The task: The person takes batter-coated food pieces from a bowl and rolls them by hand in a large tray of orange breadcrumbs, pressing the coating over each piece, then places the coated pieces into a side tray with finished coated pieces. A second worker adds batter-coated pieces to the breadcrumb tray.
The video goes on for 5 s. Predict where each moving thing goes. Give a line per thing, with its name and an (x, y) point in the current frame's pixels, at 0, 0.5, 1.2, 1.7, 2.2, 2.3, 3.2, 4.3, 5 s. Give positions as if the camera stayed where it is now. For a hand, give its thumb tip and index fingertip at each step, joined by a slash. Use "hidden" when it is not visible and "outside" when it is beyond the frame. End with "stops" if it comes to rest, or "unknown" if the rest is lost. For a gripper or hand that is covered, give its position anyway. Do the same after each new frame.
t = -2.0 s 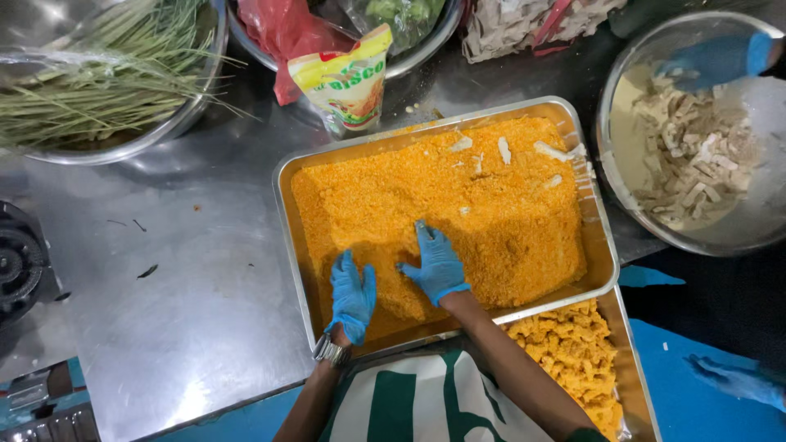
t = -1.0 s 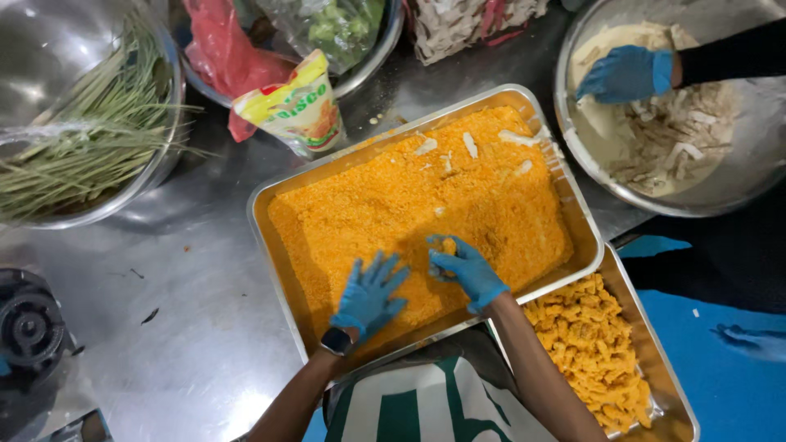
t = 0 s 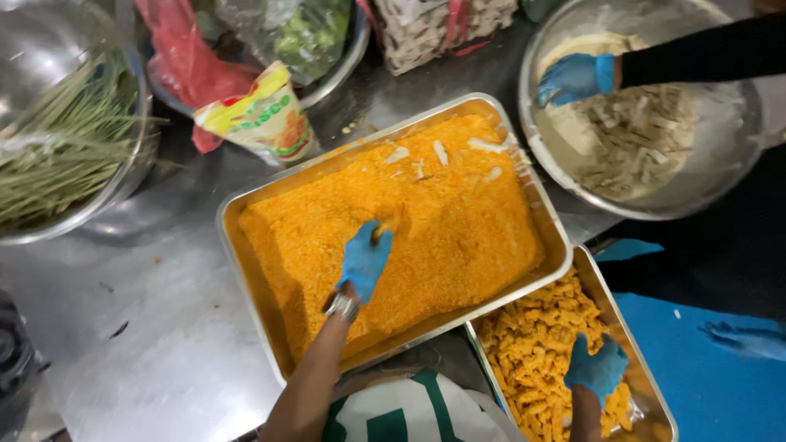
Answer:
crumb-coated food piece: (386, 227) (336, 265) hidden hidden hidden hidden hidden hidden hidden
left hand: (390, 232)/(379, 223) (321, 279)/(295, 264) (308, 276)/(297, 240) (305, 266)/(300, 250) (286, 270)/(284, 254) (289, 267)/(286, 255) (402, 163)/(403, 157) (298, 236)/(278, 217) (339, 231)/(314, 203)
right hand: (582, 327)/(607, 326) (334, 294)/(357, 270) (326, 251)/(333, 235) (319, 252)/(331, 244) (318, 259)/(322, 251) (312, 259)/(324, 252) (572, 303)/(577, 297) (342, 213)/(342, 194) (343, 295)/(352, 261)

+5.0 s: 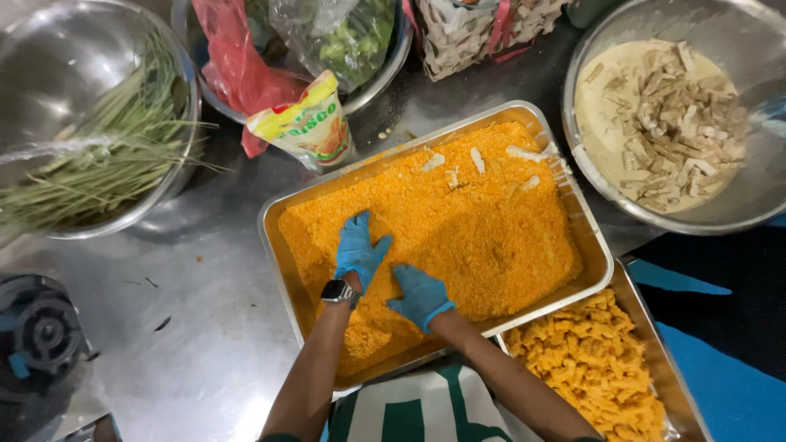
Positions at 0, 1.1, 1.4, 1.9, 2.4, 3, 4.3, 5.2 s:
wide battered food strip: (434, 161) (434, 161) (434, 161) (425, 164) (406, 210) hidden (381, 260) hidden
small battered food strip: (453, 178) (453, 178) (453, 178) (453, 178) (453, 178) (453, 178) (453, 178) (431, 187)
left hand: (390, 236)/(365, 208) (431, 247)/(409, 207) (422, 268)/(415, 241) (348, 209)/(314, 189) (360, 202)/(352, 189) (324, 221)/(337, 206) (361, 297)/(348, 274) (428, 201)/(439, 183)
right hand: (391, 301)/(399, 266) (617, 354)/(634, 353) (607, 301)/(611, 295) (405, 150)/(404, 131) (381, 184)/(384, 181) (395, 217)/(408, 203) (374, 276)/(382, 251) (619, 357)/(628, 351)

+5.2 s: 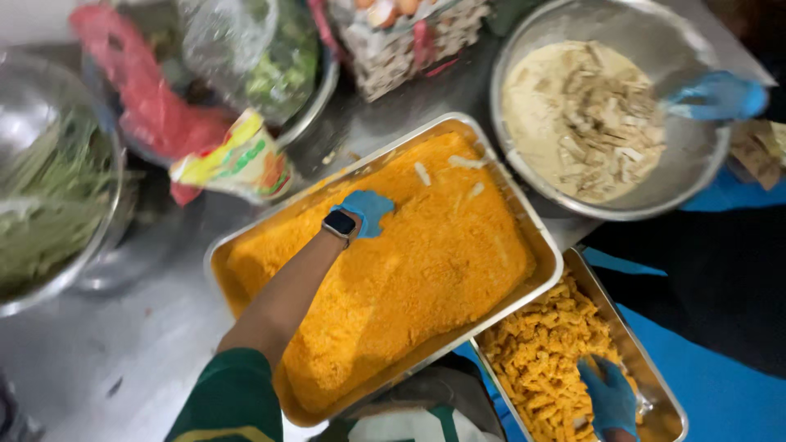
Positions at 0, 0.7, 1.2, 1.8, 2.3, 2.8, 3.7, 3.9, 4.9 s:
small battered food strip: (388, 209) (383, 273) hidden hidden hidden (369, 250) hidden hidden hidden
left hand: (380, 230)/(389, 209) (326, 292)/(311, 279) (313, 264)/(295, 254) (301, 271)/(287, 273) (316, 264)/(303, 257) (340, 207)/(323, 187) (333, 283)/(308, 263) (333, 291)/(312, 276) (330, 265)/(316, 247)
right hand: (582, 356)/(591, 348) (373, 277)/(372, 267) (265, 262)/(272, 241) (332, 265)/(332, 230) (337, 266)/(333, 235) (345, 262)/(352, 246) (481, 315)/(483, 292) (351, 316)/(366, 277) (344, 289)/(348, 272)

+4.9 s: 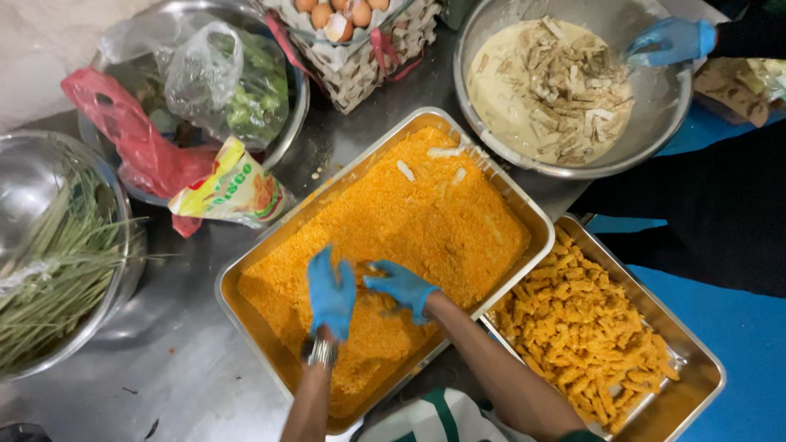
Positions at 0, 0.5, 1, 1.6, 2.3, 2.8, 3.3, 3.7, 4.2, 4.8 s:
straight battered food strip: (405, 171) (405, 178) (346, 258) (336, 255) (361, 263) (369, 287) (481, 285) hidden hidden hidden
left hand: (349, 264)/(333, 249) (400, 187)/(410, 172) (343, 285)/(329, 265) (326, 258)/(321, 245) (332, 288)/(310, 277) (339, 302)/(327, 289) (403, 200)/(388, 180) (411, 243)/(393, 226) (332, 280)/(308, 268) (342, 271)/(324, 261)
right hand: (367, 285)/(368, 270) (578, 321)/(584, 308) (400, 316)/(406, 282) (334, 263)/(340, 230) (353, 288)/(359, 253) (361, 297)/(368, 271) (483, 294)/(476, 285) (529, 245)/(545, 231) (367, 231)/(368, 210) (355, 270)/(365, 234)

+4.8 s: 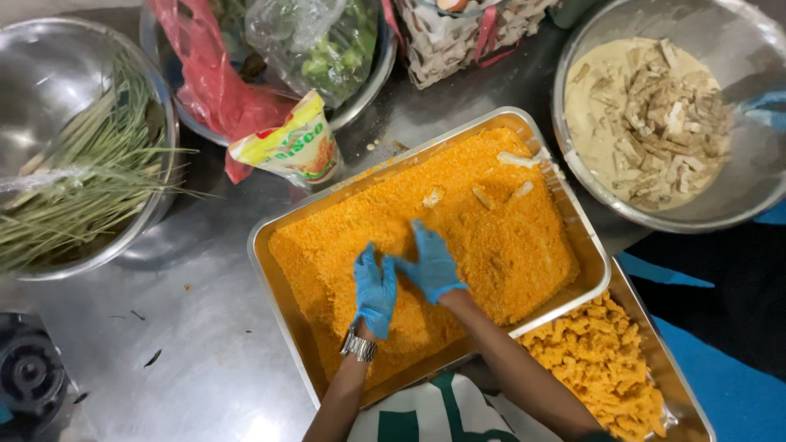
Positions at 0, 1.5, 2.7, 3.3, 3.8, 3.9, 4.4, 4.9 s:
short battered food piece: (432, 198) (428, 202) (389, 247) (377, 240) (386, 245) (402, 253) (517, 308) hidden
left hand: (386, 259)/(369, 243) (441, 205)/(426, 176) (383, 258)/(384, 233) (384, 255)/(374, 234) (398, 256)/(393, 236) (409, 273)/(404, 242) (354, 273)/(355, 252) (354, 273)/(333, 257)
right hand: (399, 261)/(417, 227) (437, 276)/(433, 262) (406, 265)/(398, 242) (414, 269)/(415, 248) (418, 256)/(410, 247) (436, 245)/(407, 245) (561, 304)/(525, 286) (588, 402)/(581, 401)

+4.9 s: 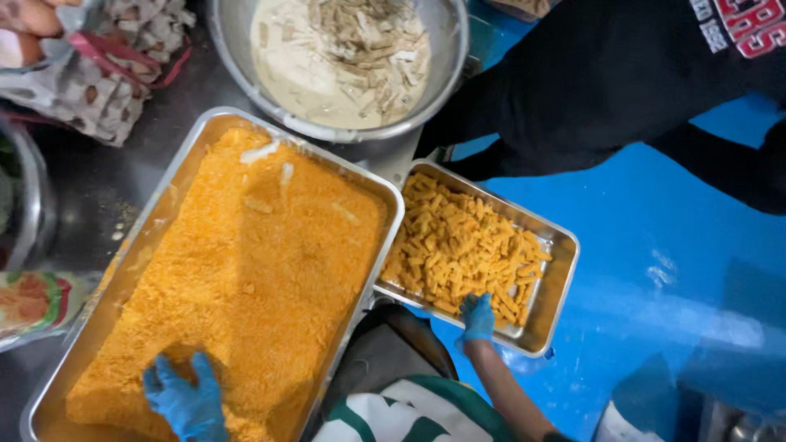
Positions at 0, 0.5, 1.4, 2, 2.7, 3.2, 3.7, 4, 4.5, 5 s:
crumb-coated food piece: hidden hidden (278, 280) (252, 290) (416, 270) hidden hidden hidden hidden hidden
crumb-coated food piece: hidden hidden hidden hidden hidden hidden (280, 287) (266, 298) (254, 315) (237, 309)
left hand: (199, 351)/(161, 357) (274, 346)/(256, 327) (263, 294)/(265, 279) (254, 298)/(232, 290) (282, 286)/(271, 274) (351, 304)/(328, 270) (293, 348)/(282, 335) (252, 351)/(213, 350) (263, 354)/(226, 345) (246, 347)/(228, 330)
right hand: (468, 285)/(467, 287) (308, 262)/(317, 220) (287, 264)/(279, 261) (285, 296)/(281, 274) (421, 247)/(408, 246) (355, 234)/(369, 204) (286, 281)/(282, 259) (272, 289)/(268, 275) (257, 331)/(253, 294) (254, 320)/(248, 293)

